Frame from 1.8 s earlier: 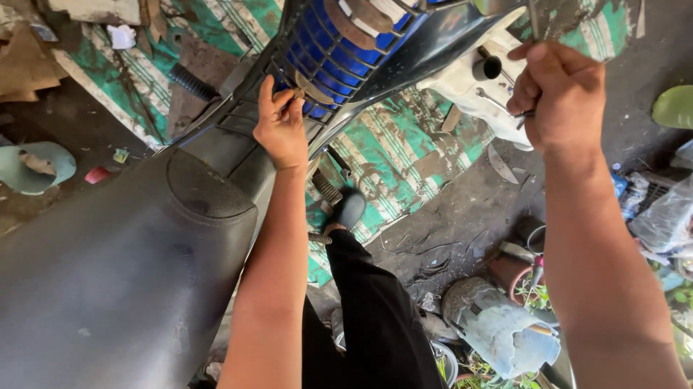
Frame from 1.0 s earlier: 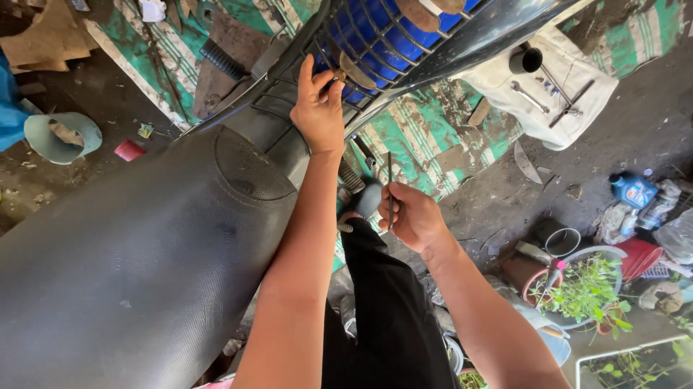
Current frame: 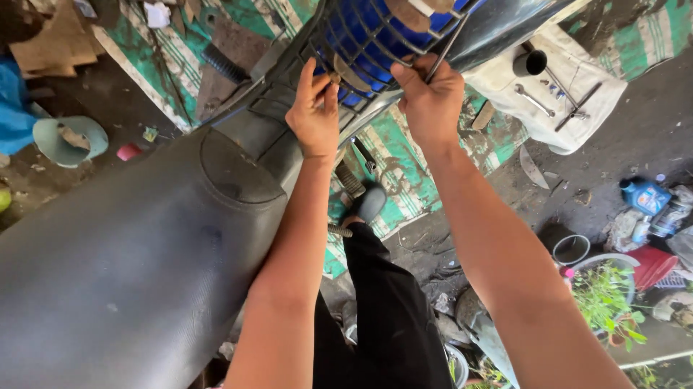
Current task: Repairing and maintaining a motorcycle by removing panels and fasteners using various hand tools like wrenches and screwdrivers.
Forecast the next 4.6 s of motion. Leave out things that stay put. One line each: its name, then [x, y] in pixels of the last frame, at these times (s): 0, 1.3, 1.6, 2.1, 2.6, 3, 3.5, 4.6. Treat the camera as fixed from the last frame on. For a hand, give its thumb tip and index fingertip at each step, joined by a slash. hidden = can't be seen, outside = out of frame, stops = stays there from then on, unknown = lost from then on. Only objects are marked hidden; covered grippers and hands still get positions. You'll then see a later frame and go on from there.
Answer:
metal Allen key: [446, 49] [453, 50] [452, 54] [455, 54] [454, 57] [452, 62] [342, 154] [319, 97]
left hand: [332, 82]/[310, 61] [329, 80]/[291, 61] [332, 81]/[304, 63] [333, 83]/[310, 62] [334, 82]/[301, 61] [335, 83]/[301, 61] [321, 83]/[303, 59] [274, 71]/[302, 59]
right hand: [397, 63]/[411, 76] [402, 65]/[412, 75] [403, 66]/[409, 73] [405, 67]/[414, 71] [405, 66]/[412, 66] [403, 65]/[408, 71] [344, 141]/[350, 156] [314, 102]/[307, 122]

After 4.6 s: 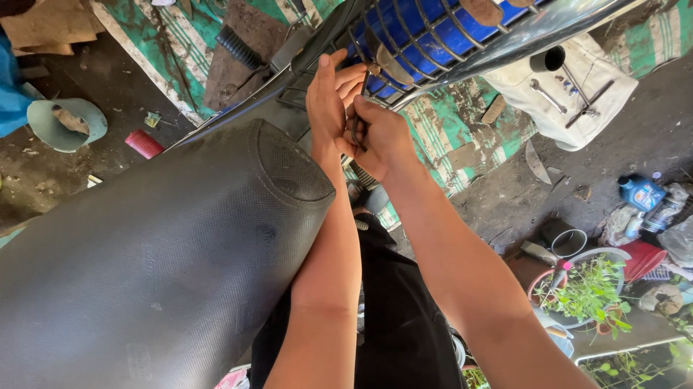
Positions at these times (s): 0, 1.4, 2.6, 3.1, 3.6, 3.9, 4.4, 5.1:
metal Allen key: [363, 92] [349, 119] [351, 100] [353, 102] [351, 103] [354, 100] stops
left hand: [324, 63]/[344, 50] [334, 144]/[340, 154] [341, 104]/[333, 109] [361, 111]/[345, 118] [355, 108]/[344, 114] [345, 103]/[341, 109] [352, 111]/[343, 113] [362, 110]/[345, 114]
right hand: [357, 97]/[350, 117] [349, 98]/[335, 103] [356, 81]/[344, 85] [361, 83]/[349, 87] [361, 84]/[347, 87] [364, 83]/[348, 83] [364, 80]/[348, 84] [335, 126]/[344, 146]

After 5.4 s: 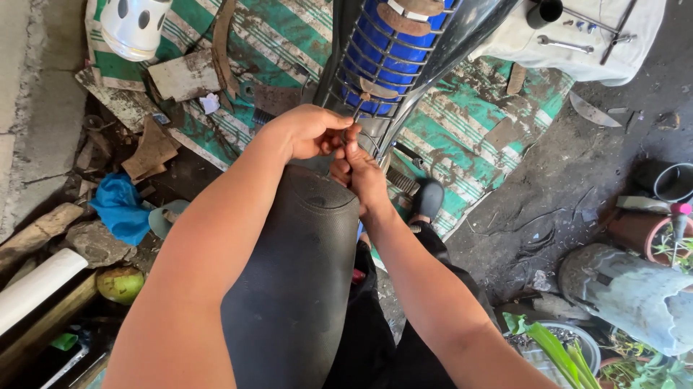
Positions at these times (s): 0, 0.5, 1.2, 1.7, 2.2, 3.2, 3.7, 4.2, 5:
left hand: [359, 121]/[353, 130] [366, 122]/[352, 132] [357, 135]/[349, 133] [354, 125]/[349, 132] [349, 127]/[344, 129] [355, 120]/[347, 129] [353, 121]/[353, 126] [353, 117]/[356, 130] [359, 121]/[352, 128]
right hand: [348, 139]/[336, 157] [337, 144]/[351, 162] [343, 134]/[328, 145] [346, 132]/[337, 138] [348, 119]/[348, 147] [347, 127]/[332, 133] [355, 119]/[344, 142] [349, 140]/[344, 142] [344, 125]/[338, 142]

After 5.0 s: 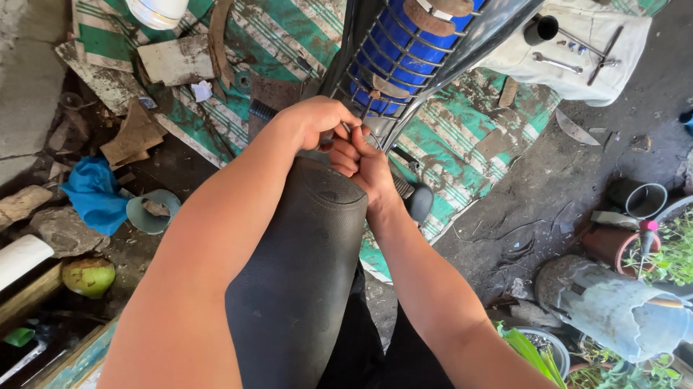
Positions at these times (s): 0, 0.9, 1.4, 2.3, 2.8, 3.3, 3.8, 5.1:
metal Allen key: [365, 113] [364, 112] [366, 113] [365, 112] [366, 111] [364, 111] [365, 159] outside
left hand: [368, 122]/[358, 128] [369, 118]/[360, 126] [368, 117]/[358, 124] [360, 125]/[355, 128] [368, 118]/[358, 124] [367, 112]/[355, 123] [362, 121]/[360, 130] outside
right hand: [355, 124]/[347, 141] [348, 137]/[360, 142] [362, 127]/[345, 134] [353, 122]/[355, 143] [356, 133]/[349, 138] [352, 122]/[343, 135] [376, 161]/[363, 162] outside

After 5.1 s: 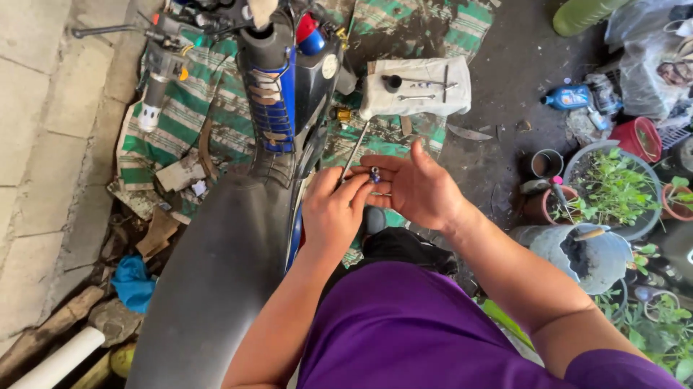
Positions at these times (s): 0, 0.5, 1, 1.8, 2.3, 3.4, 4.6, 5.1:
metal Allen key: [353, 153] [367, 157] [402, 141] [541, 57] [517, 15] [524, 0] [440, 88] [436, 95]
blue-headed bolt: [375, 176] [375, 185] [397, 174] [535, 89] [522, 39] [533, 9] [448, 91] [445, 97]
left hand: [374, 186]/[367, 181] [372, 188]/[367, 182] [396, 166]/[390, 171] [536, 73]/[526, 86] [522, 25]/[512, 38] [525, 4]/[522, 21] [446, 88]/[448, 95] [443, 95]/[444, 102]
right hand: [420, 144]/[359, 165] [379, 183]/[377, 186] [401, 175]/[400, 176] [533, 90]/[530, 90] [524, 39]/[521, 40] [537, 3]/[533, 5] [434, 98]/[433, 103] [429, 102]/[429, 108]

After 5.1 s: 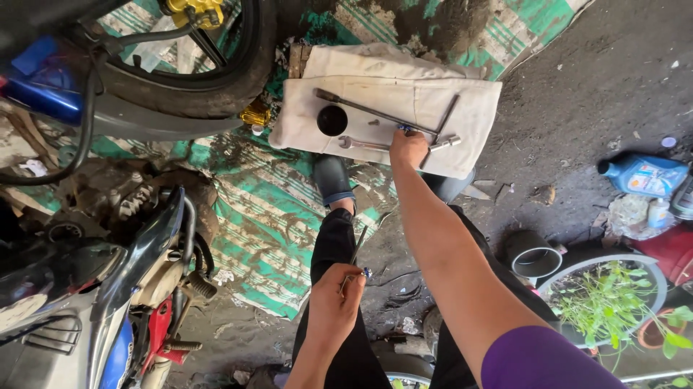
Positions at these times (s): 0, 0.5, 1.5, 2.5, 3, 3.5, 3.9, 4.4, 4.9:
metal Allen key: [355, 254] [392, 275] hidden hidden hidden hidden hidden hidden outside
blue-headed bolt: [367, 272] [409, 305] hidden hidden hidden hidden hidden hidden outside
pair of blue-headed bolts: [406, 130] [431, 234] hidden hidden hidden hidden hidden outside outside
left hand: [361, 275]/[364, 277] [404, 313]/[400, 301] unknown
right hand: [402, 132]/[400, 139] [425, 221]/[423, 224] unknown

